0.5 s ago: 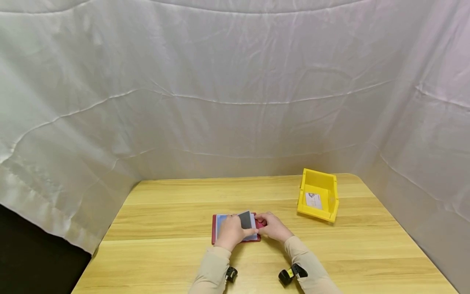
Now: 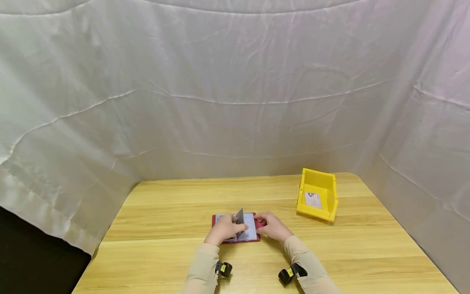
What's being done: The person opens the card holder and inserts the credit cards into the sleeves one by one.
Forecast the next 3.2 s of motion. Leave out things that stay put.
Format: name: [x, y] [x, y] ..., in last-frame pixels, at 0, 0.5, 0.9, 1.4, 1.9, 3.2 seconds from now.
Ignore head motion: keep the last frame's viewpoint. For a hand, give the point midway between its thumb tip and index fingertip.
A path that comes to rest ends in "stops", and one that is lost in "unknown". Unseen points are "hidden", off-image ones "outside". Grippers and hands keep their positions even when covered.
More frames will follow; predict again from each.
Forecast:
left hand: [245, 226] [229, 226] [222, 232] [219, 233] [220, 227] [222, 226]
right hand: [256, 224] [256, 224] [256, 225] [256, 225] [256, 225] [265, 205]

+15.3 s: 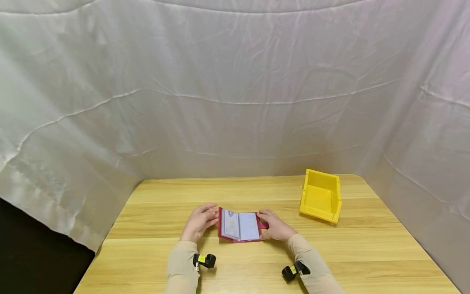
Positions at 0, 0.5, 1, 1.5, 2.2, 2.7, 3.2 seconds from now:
red card holder: [240, 226] [247, 225] [249, 225] [250, 226] [250, 226] [250, 226] hidden
left hand: [217, 209] [238, 216] [244, 223] stops
right hand: [259, 225] [259, 226] [260, 225] [271, 225] [263, 219] [251, 221] unknown

